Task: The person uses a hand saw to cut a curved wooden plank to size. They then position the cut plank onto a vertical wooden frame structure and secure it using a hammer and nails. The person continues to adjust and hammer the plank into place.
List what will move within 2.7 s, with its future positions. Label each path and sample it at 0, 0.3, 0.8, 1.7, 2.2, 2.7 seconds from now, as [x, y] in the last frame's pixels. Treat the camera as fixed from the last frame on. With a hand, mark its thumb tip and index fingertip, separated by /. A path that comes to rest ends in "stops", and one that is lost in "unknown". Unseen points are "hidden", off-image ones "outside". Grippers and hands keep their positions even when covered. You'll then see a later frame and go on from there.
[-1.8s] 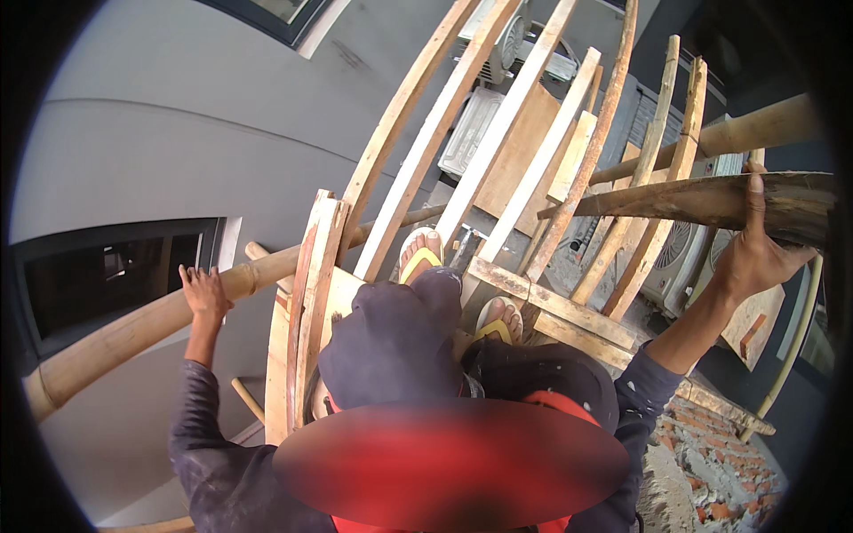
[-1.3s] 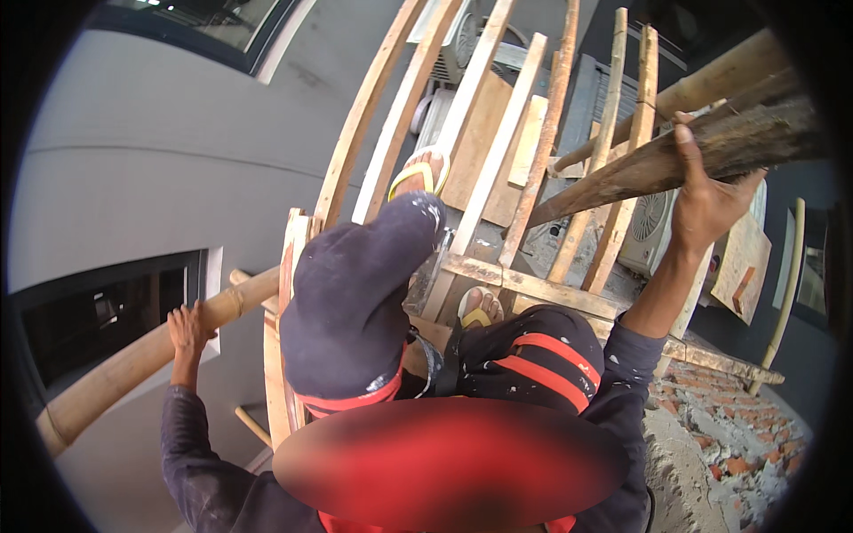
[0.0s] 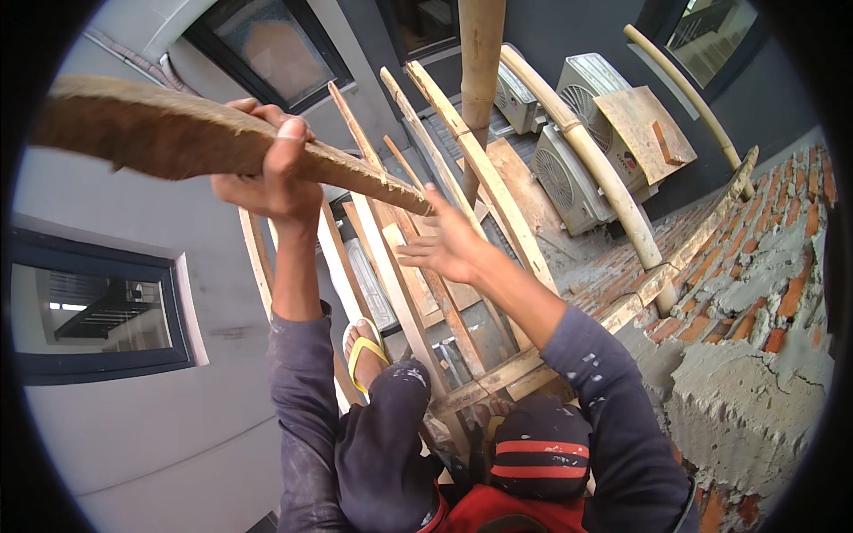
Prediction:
long rough wooden plank: [227, 140] [162, 178] [200, 59] [207, 215] [213, 275] [45, 204]
left hand: [286, 124]/[255, 98] [227, 155]/[192, 98] [246, 55]/[270, 31] unknown
right hand: [430, 172]/[418, 203] [367, 153]/[342, 173] [359, 103]/[340, 113] [398, 245]/[409, 216] [389, 292]/[386, 233] unknown

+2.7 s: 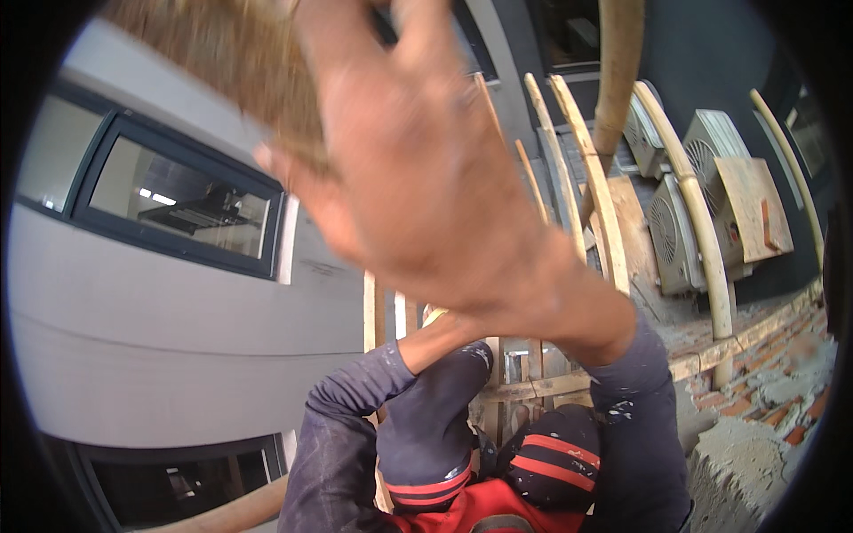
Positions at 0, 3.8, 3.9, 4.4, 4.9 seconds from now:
long rough wooden plank: [247, 67] [302, 233] [327, 218] [315, 206] [315, 206]
left hand: [532, 272]/[514, 207] [235, 329]/[233, 232] [327, 385]/[347, 276] [341, 403]/[508, 348] [339, 397]/[498, 390]
right hand: [330, 170]/outside [426, 257]/[435, 224] [447, 255]/[454, 226] [562, 271]/[577, 252] [535, 285]/[549, 265]

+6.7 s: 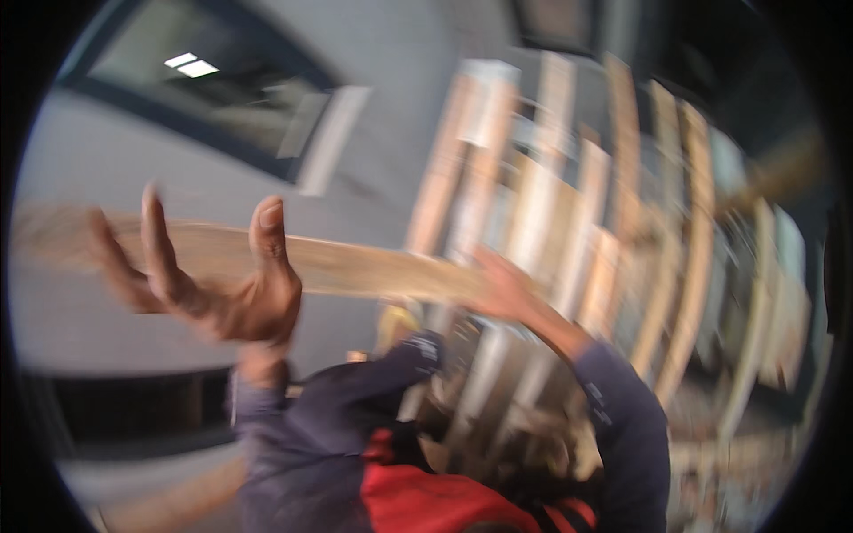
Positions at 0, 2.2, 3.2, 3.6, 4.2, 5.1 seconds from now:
long rough wooden plank: [307, 264] outside [665, 41] [631, 15] [671, 8] [612, 151]
right hand: [455, 305]/[467, 253] [680, 119]/[717, 99] [721, 86]/[686, 77] [721, 59]/[692, 56] [767, 114]/[746, 104] [671, 139]/[659, 143]

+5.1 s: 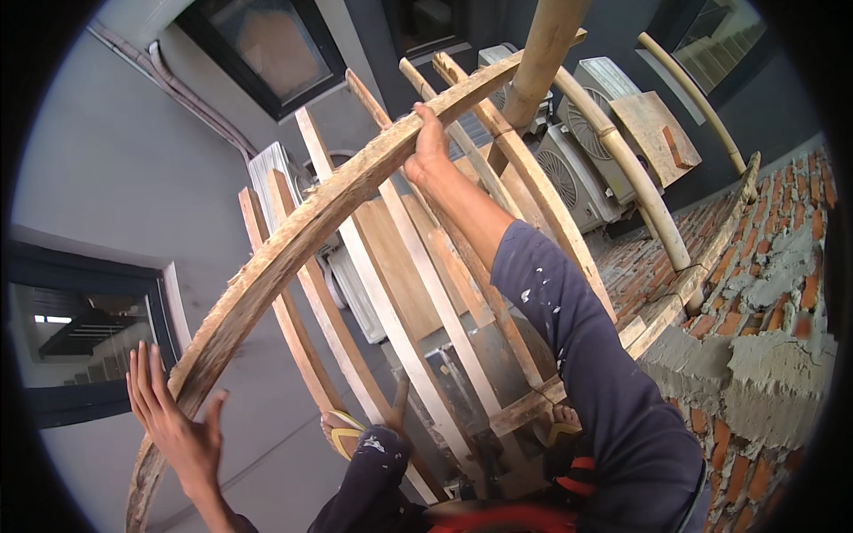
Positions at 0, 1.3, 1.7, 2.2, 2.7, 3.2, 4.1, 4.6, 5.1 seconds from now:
long rough wooden plank: [340, 193] [293, 269] [284, 236] [362, 166] [370, 160] [336, 209] [344, 202] [392, 159] [400, 150]
left hand: [216, 390]/[153, 350] [275, 320]/[246, 306] [276, 268]/[251, 257] [301, 239]/[279, 223] [305, 231]/[287, 205] [218, 303]/[238, 312] [237, 287]/[244, 289] [228, 266]/[237, 266] [233, 248]/[245, 247]
right hand: [415, 105]/[413, 115] [359, 168]/[367, 175] [363, 137]/[369, 145] [391, 125]/[399, 131] [411, 116]/[419, 123] [429, 124]/[436, 130] [422, 125]/[443, 132] [413, 176]/[446, 145] [427, 176]/[445, 149]

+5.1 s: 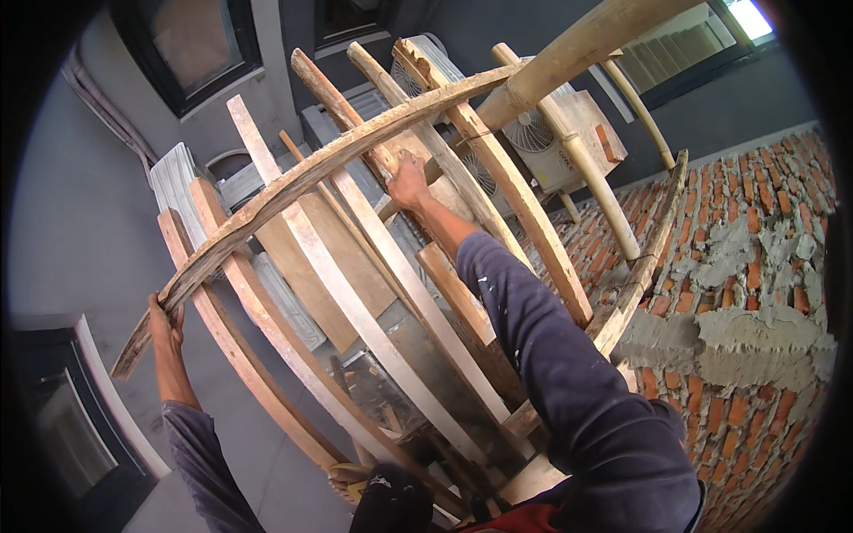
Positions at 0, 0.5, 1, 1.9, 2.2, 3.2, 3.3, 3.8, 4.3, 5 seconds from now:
long rough wooden plank: [340, 151] [341, 146] [343, 140] [386, 117] [379, 130] [295, 185] [291, 188] [312, 169] [545, 128] [545, 128]
left hand: [151, 294]/[164, 289] [147, 285]/[161, 285] [216, 256]/[192, 221] [328, 171]/[297, 151] [324, 182]/[297, 166] [266, 238]/[233, 212] [262, 242]/[232, 216] [247, 235]/[229, 216] [302, 348]/[275, 324] [369, 378]/[356, 337]
right hand: [386, 182]/[405, 150] [387, 183]/[405, 152] [394, 218]/[399, 184] [570, 402]/[572, 370] [570, 400]/[572, 369] [558, 395]/[553, 367] [557, 394]/[553, 366] [556, 393]/[550, 365] [554, 397]/[552, 370] [586, 408]/[583, 410]

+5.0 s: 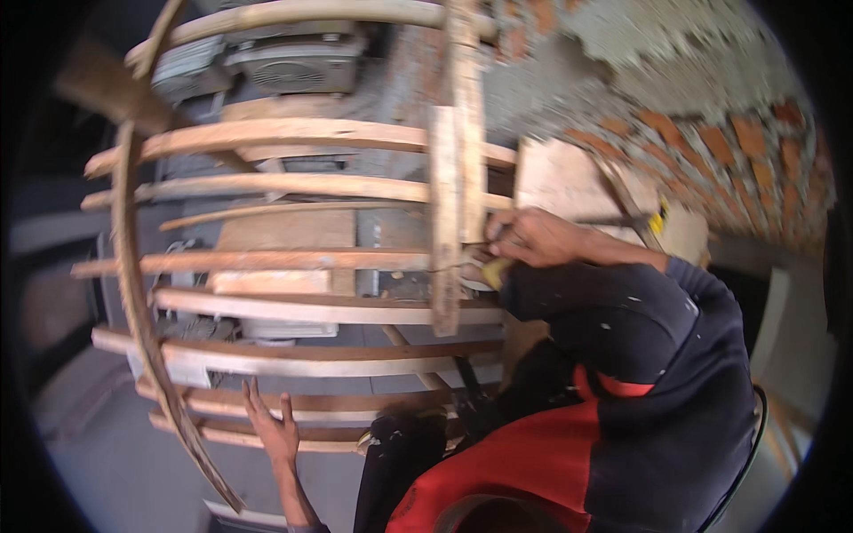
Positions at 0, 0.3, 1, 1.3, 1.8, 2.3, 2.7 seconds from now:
thin piece of tie wire: hidden hidden [618, 266] [620, 254] [670, 279] [483, 187] [437, 197]
left hand: [285, 397]/[253, 381] [325, 402]/[301, 378] [352, 350]/[331, 320] [358, 317]/[332, 282] [367, 330]/[345, 299] [457, 209]/[457, 190] [397, 182]/[401, 177]
right hand: [500, 255]/[504, 252] [548, 263]/[549, 268] [627, 279]/[632, 283] [610, 253]/[620, 259] [666, 280]/[666, 281] [501, 193]/[498, 192] [488, 199]/[461, 202]

